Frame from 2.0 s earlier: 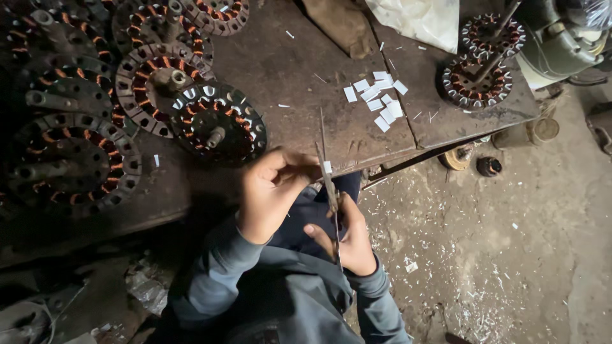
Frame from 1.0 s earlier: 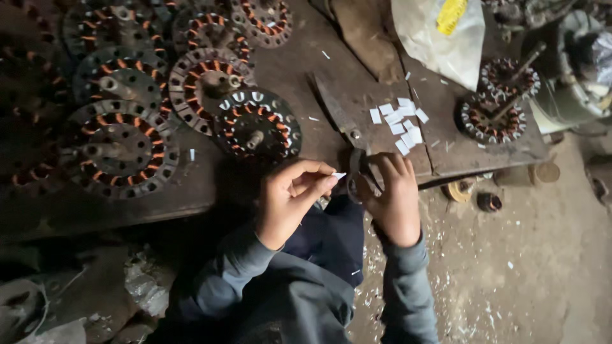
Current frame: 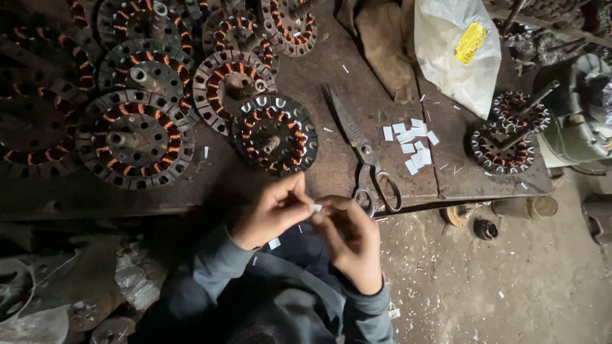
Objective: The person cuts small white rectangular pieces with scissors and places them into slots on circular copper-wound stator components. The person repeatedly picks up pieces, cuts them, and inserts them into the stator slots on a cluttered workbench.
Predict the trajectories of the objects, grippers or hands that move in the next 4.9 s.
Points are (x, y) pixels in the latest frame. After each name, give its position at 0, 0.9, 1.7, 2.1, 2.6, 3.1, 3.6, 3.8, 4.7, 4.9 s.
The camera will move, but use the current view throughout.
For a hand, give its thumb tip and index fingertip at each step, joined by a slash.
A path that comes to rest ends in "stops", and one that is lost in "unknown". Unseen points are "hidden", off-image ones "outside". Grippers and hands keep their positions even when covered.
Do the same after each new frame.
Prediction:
dark copper-wound stator with white slot liners: (274, 136) (331, 142) (329, 156) (335, 163) (341, 166) (345, 165) (341, 168) (328, 167) (332, 170) (334, 168)
small white paper piece: (317, 207) (345, 157) (346, 161) (347, 163) (352, 169) (347, 175) hidden hidden hidden hidden
left hand: (314, 208)/(302, 208) (316, 150)/(308, 109) (315, 175)/(328, 138) (314, 182)/(340, 148) (324, 183)/(349, 154) (324, 178)/(347, 149) (325, 179)/(348, 152) (322, 177)/(330, 151) (336, 174)/(335, 155) (336, 171)/(331, 152)
right hand: (315, 219)/(322, 206) (345, 165)/(351, 167) (344, 161)/(349, 156) (351, 170)/(357, 163) (358, 179)/(365, 175) (351, 183)/(365, 177) (353, 179)/(357, 170) (348, 178)/(369, 158) (342, 173)/(353, 157) (342, 171)/(354, 155)

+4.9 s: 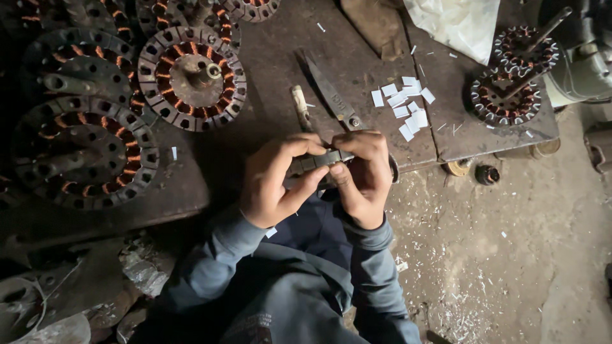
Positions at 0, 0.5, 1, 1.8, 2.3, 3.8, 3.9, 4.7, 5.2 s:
large metal scissors: (352, 121) (352, 121) (352, 121) (352, 121) (374, 140) (422, 217) (422, 214) (421, 256) (426, 259)
dark copper-wound stator with white slot liners: (320, 161) (318, 184) (315, 161) (287, 145) (282, 143) stops
small white paper piece: hidden hidden hidden hidden hidden (432, 196) (431, 197) (456, 244) (430, 235)
left hand: (323, 168)/(314, 148) (329, 191)/(325, 168) (317, 171)/(315, 151) (285, 113)/(285, 108) (288, 115)/(280, 106) (423, 200)/(436, 189) (422, 204)/(435, 193) (446, 240)/(457, 236) (450, 246)/(464, 242)
right hand: (330, 165)/(341, 145) (330, 185)/(339, 165) (325, 169)/(332, 152) (346, 149)/(350, 131) (365, 187)/(379, 164) (379, 242)/(393, 211) (376, 236)/(391, 218) (380, 258)/(398, 253) (392, 260)/(405, 259)

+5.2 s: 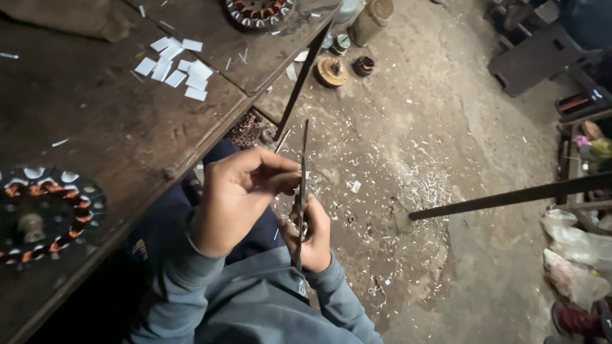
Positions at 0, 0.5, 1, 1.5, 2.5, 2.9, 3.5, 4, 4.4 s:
large metal scissors: (302, 199) (247, 174) (118, 115) (112, 128) stops
dark copper-wound stator with white slot liners: (38, 218) (38, 218) (38, 218) (38, 218) (58, 216) (77, 219) (86, 235) (84, 249) (58, 256)
small white paper piece: (263, 186) (232, 198) (123, 229) (130, 250) (111, 223) (102, 210) (103, 232) (115, 233) (106, 236)
left hand: (288, 181)/(294, 168) (225, 206)/(216, 196) (122, 248)/(107, 233) (141, 254)/(132, 265) (14, 252)/outside (65, 254)/(12, 224) (81, 254)/(36, 230) (101, 257)/(57, 238) (102, 256)/(59, 237)
right hand: (284, 221)/(295, 210) (249, 214)/(268, 203) (167, 170)/(160, 145) (133, 246)/(126, 245) (42, 230)/(17, 218) (111, 217)/(119, 202) (105, 245)/(98, 204) (115, 236)/(116, 208) (100, 239)/(101, 213)

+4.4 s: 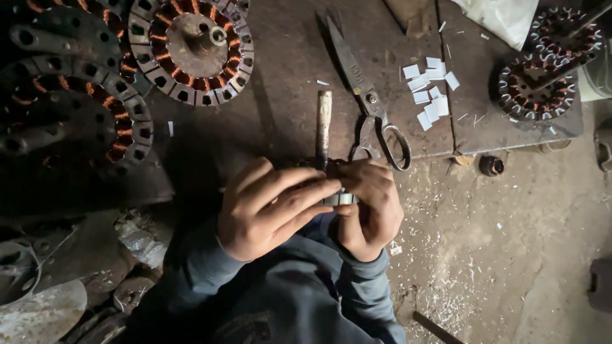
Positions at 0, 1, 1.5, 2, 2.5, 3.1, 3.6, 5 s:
large metal scissors: (371, 99) (371, 99) (384, 124) (424, 248) (418, 244) (394, 203) (384, 207) (376, 114)
dark copper-wound stator with white slot liners: (330, 198) (321, 135) (286, 125) (248, 117) stops
small white paper piece: hidden hidden hidden hidden (425, 173) (410, 200) (412, 212) (332, 190)
left hand: (327, 206)/(331, 180) (288, 149)/(283, 126) (330, 170)/(335, 153) (416, 160)/(426, 145) (420, 177)/(433, 162) (392, 204)/(397, 191) (395, 217)/(402, 208) (323, 197)/(325, 189)
right hand: (343, 200)/(350, 178) (363, 170)/(382, 142) (373, 188)/(399, 172) (378, 276)/(383, 262) (393, 274)/(391, 239) (349, 249)/(374, 202) (344, 237)/(360, 229) (339, 198)/(342, 189)

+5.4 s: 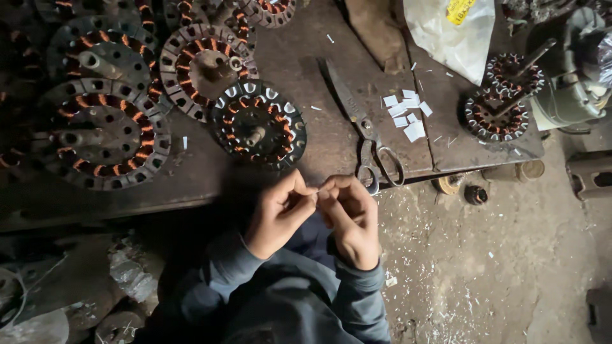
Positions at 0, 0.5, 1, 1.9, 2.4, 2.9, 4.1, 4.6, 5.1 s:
dark copper-wound stator with white slot liners: (258, 126) (258, 126) (304, 143) (341, 176) (344, 175) (341, 170) (322, 159) (300, 149) (275, 138)
small white paper piece: (318, 193) (290, 197) (324, 184) (352, 181) (360, 179) (345, 178) hidden hidden hidden
small white paper piece: hidden hidden hidden hidden hidden hidden hidden (367, 148) (350, 153)
left hand: (315, 197)/(307, 199) (270, 187)/(267, 173) (284, 157)/(270, 127) (318, 195)/(340, 163) (323, 197)/(344, 166) (320, 189)/(330, 157) (327, 174)/(329, 155) unknown
right hand: (325, 194)/(324, 190) (297, 209)/(303, 202) (329, 193)/(334, 193) (358, 191)/(362, 179) (360, 185)/(371, 179) (347, 181)/(366, 180) (347, 179)/(359, 168) (374, 167)/(365, 168) (344, 190)/(350, 180)

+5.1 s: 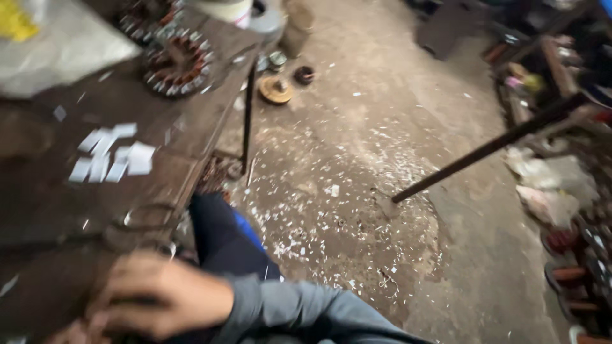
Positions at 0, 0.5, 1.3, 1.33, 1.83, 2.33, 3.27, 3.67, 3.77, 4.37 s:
large metal scissors: (86, 234) (139, 230) (187, 250) (187, 250) (193, 254) (59, 254) (75, 241) stops
small white paper piece: (66, 299) (80, 301) (135, 253) (135, 253) (133, 252) (93, 308) outside outside hidden hidden
left hand: (91, 311)/(81, 307) (87, 304)/(74, 294) (137, 261)/(131, 251) (138, 261)/(132, 251) (140, 255)/(136, 249) (90, 320)/(86, 308) outside unknown
right hand: (120, 314)/(115, 299) (195, 256)/(181, 236) (192, 299)/(197, 277) (192, 298)/(196, 277) (203, 282)/(210, 276) (119, 281)/(103, 271) outside outside outside (70, 308)/(70, 298)

